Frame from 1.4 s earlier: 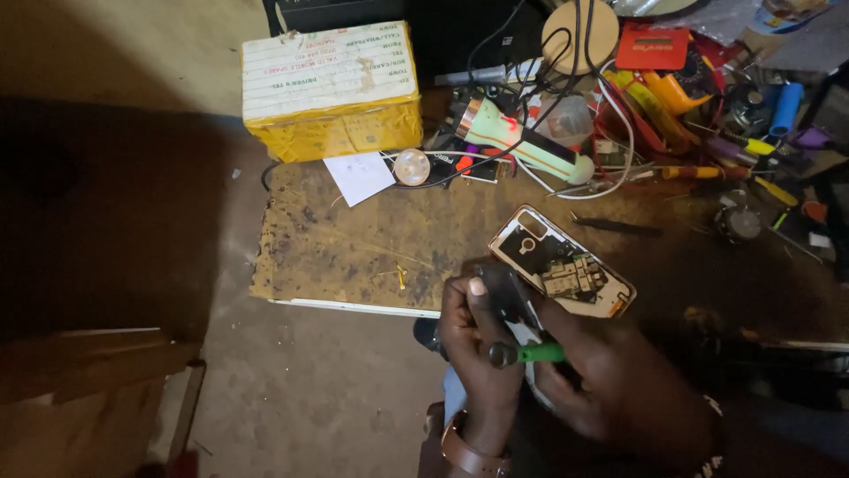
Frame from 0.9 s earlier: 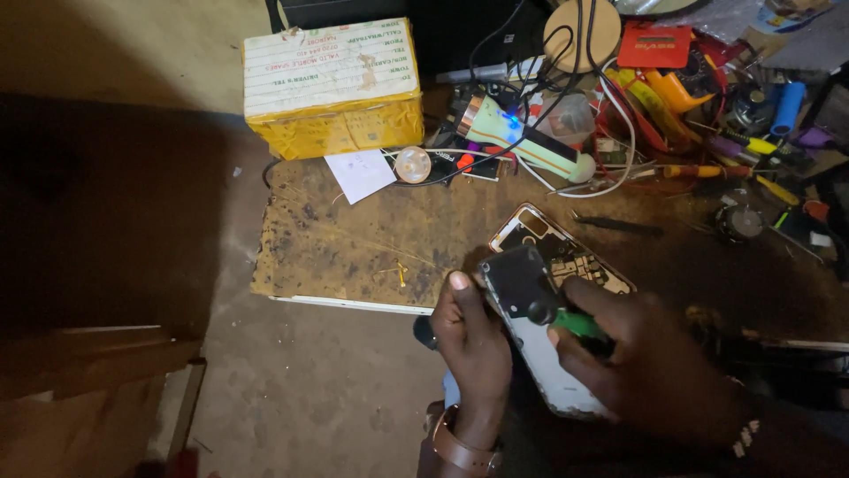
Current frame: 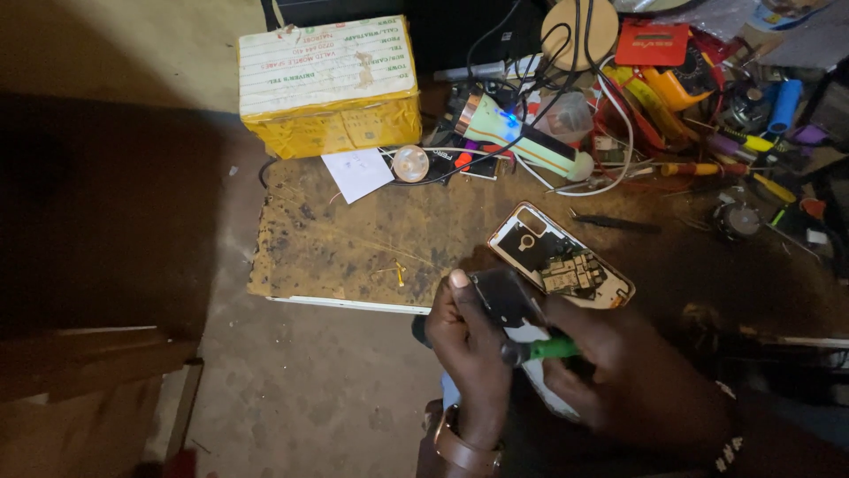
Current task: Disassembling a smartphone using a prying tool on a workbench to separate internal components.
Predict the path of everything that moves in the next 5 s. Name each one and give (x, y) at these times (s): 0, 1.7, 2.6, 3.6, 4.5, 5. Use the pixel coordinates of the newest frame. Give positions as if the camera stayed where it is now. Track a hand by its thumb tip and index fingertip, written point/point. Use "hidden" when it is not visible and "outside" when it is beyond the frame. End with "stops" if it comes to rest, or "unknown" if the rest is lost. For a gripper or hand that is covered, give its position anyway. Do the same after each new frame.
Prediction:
gray and black smartphone chassis: (531, 340) (566, 342) (577, 367) (559, 336) stops
green-handled screwdriver: (549, 349) (634, 313) (688, 307) (596, 294) (574, 292) (581, 288)
left hand: (457, 281)/(494, 301) (533, 349)/(522, 303) (511, 313)/(538, 267) (507, 295)/(555, 272) (509, 294)/(559, 273) (509, 293)/(545, 277)
right hand: (545, 366)/(533, 344) (635, 321)/(613, 296) (629, 317)/(610, 294) (544, 318)/(538, 302) (534, 327)/(541, 309) (543, 315)/(568, 313)

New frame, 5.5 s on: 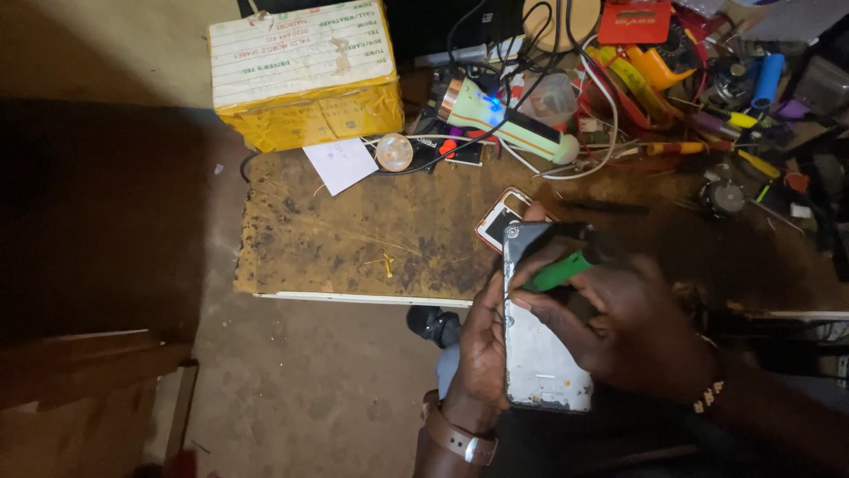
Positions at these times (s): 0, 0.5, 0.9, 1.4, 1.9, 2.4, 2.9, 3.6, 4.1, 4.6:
green-handled screwdriver: (557, 272) (558, 281) (573, 301) (574, 284) (561, 263) (561, 264) (560, 279) (594, 293) stops
left hand: (499, 275)/(545, 256) (494, 279)/(531, 261) (500, 278)/(533, 260) (504, 275)/(537, 249) (506, 275)/(548, 247) (500, 278)/(532, 249) (503, 282)/(530, 256) (503, 282)/(524, 248) (503, 283)/(525, 252) (501, 277)/(523, 243)
right hand: (519, 301)/(524, 289) (516, 310)/(522, 292) (562, 324)/(532, 329) (539, 320)/(537, 309) (521, 302)/(538, 285) (524, 300)/(532, 289) (520, 302)/(521, 298) (522, 310)/(532, 316) (525, 320)/(531, 313) (525, 304)/(532, 304)

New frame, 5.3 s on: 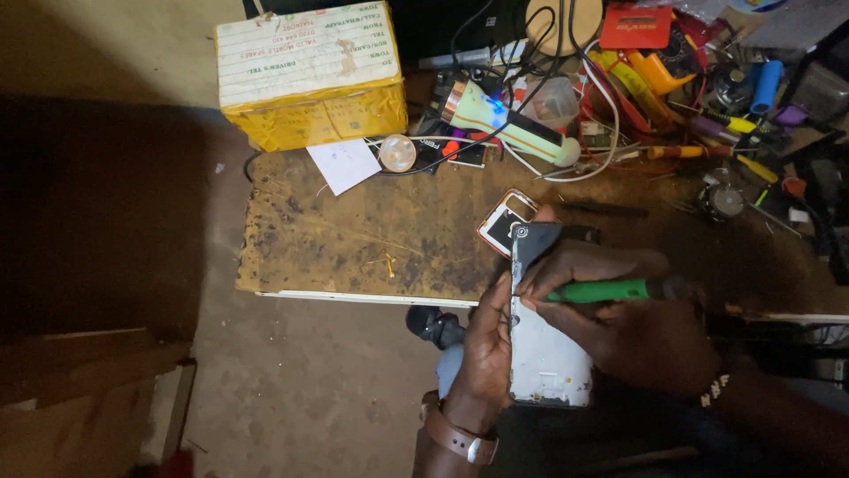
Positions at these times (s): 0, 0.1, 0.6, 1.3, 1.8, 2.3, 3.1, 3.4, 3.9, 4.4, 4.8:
gray and black smartphone chassis: (550, 317) (550, 319) (551, 318) (521, 288) (536, 272) (510, 298) (520, 284) (500, 320) (530, 267) (533, 300) (552, 324)
green-handled screwdriver: (600, 291) (601, 291) (597, 299) (571, 307) (574, 320) (540, 373) (560, 331) (541, 376) (600, 284) (606, 309) (613, 338)
left hand: (499, 298)/(512, 272) (501, 282)/(531, 260) (502, 292)/(519, 262) (459, 276)/(487, 242) (500, 270)/(507, 287) (468, 275)/(482, 289) (472, 274)/(488, 279) (435, 269)/(481, 286) (461, 274)/(518, 240) (472, 276)/(593, 281) (508, 287)/(538, 257)
right hand: (531, 304)/(535, 308) (526, 298)/(531, 308) (530, 319)/(536, 315) (537, 315)/(540, 307) (551, 305)/(578, 308) (531, 349)/(514, 285) (535, 318)/(546, 309) (522, 346)/(511, 320) (549, 289)/(542, 280) (588, 315)/(568, 298) (555, 346)/(534, 325)

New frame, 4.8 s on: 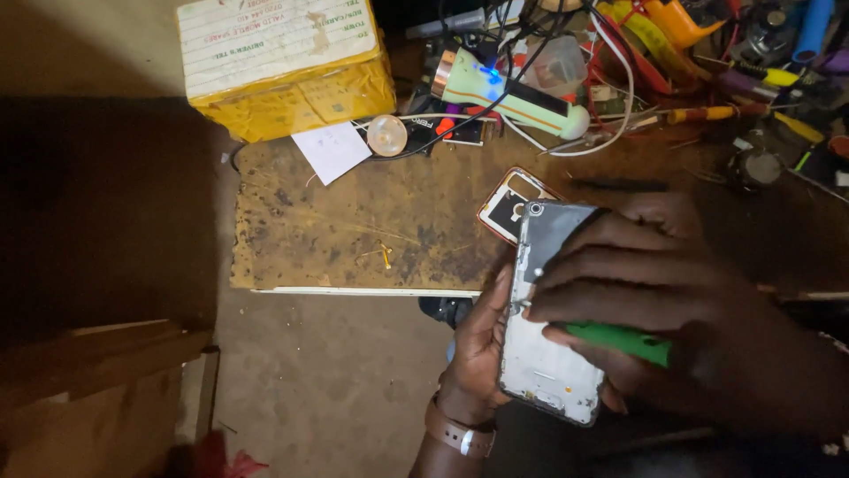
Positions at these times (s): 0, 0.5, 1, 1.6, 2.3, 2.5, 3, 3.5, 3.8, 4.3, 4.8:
gray and black smartphone chassis: (557, 312) (552, 300) (549, 291) (548, 296) (546, 291) (550, 289) (547, 291) (551, 290) (540, 276) (535, 273) (531, 272)
green-handled screwdriver: (617, 340) (587, 241) (581, 253) (562, 289) (563, 305) (592, 283) (578, 291) (577, 288) (585, 306) (591, 330) (591, 338)
left hand: (508, 273)/(541, 240) (499, 266)/(558, 236) (494, 267)/(534, 286) (488, 281)/(545, 265) (500, 306)/(509, 270) (492, 266)/(519, 292) (489, 269)/(539, 262) (493, 269)/(539, 273) (508, 298)/(503, 264) (504, 312)/(482, 264) (508, 314)/(476, 261)
right hand: (550, 349)/(528, 325) (527, 286)/(560, 314) (523, 295)/(533, 302) (519, 321)/(516, 322) (518, 329)/(516, 327) (525, 305)/(527, 304) (520, 317)/(523, 318) (523, 311)/(522, 293) (513, 313)/(514, 304) (515, 323)/(519, 331) (514, 330)/(525, 351)

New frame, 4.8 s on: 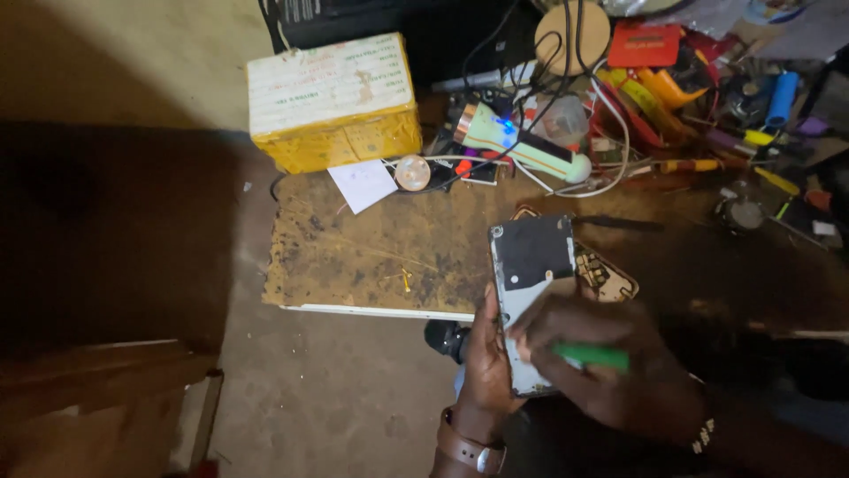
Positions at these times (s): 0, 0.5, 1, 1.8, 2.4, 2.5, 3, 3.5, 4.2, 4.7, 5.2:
gray and black smartphone chassis: (537, 303) (528, 295) (477, 302) (472, 461) (478, 442) (506, 410) (529, 272) (571, 254) (574, 261) (553, 230) (570, 252)
green-handled screwdriver: (592, 355) outside (668, 235) outside outside outside (653, 289) (633, 255) (610, 281) (565, 225) (601, 252)
left hand: (515, 342)/(486, 291) (469, 280)/(558, 259) (424, 301)/(500, 259) outside/(486, 413) (415, 469)/(487, 379) (440, 430)/(512, 341) (476, 269)/(542, 226) (506, 270)/(520, 225) (533, 267)/(539, 268) (528, 248)/(532, 251) (522, 252)/(522, 295)
right hand: (524, 347)/(534, 366) (790, 164)/(779, 165) (617, 237)/(617, 230) unknown

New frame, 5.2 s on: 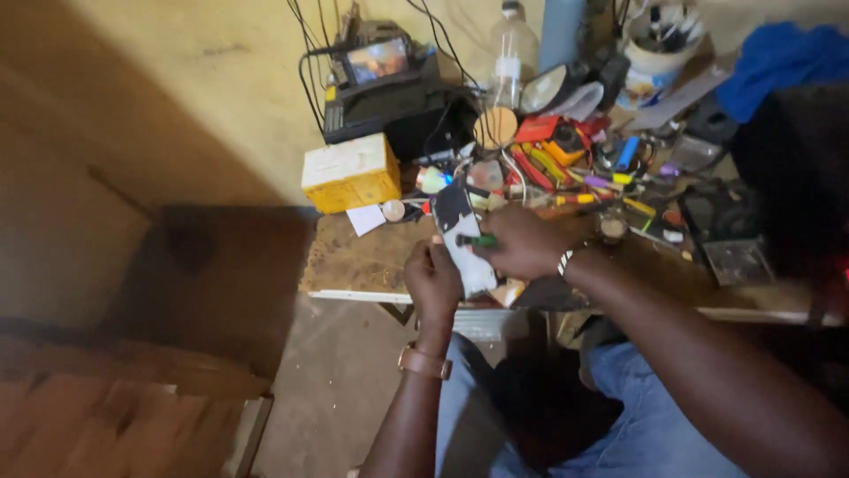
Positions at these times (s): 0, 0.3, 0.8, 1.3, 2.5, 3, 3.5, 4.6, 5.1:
green-handled screwdriver: (480, 242) (480, 255) (480, 260) (481, 260) (474, 262) (472, 262) (485, 265) (478, 249) (479, 241)
left hand: (436, 241)/(440, 268) (438, 261)/(448, 267) (420, 303)/(423, 290) (414, 306)/(415, 292) (445, 252)/(455, 272) (448, 252)/(450, 264) (457, 252)/(459, 263) (454, 255)/(451, 248) (443, 249)/(447, 237)
right hand: (470, 249)/(498, 254) (496, 258)/(500, 254) (497, 260)/(501, 257) (499, 258)/(499, 256) (478, 264)/(486, 261) (479, 270)/(485, 267) (485, 269)/(496, 267) (477, 255)/(482, 257) (470, 244)/(481, 250)

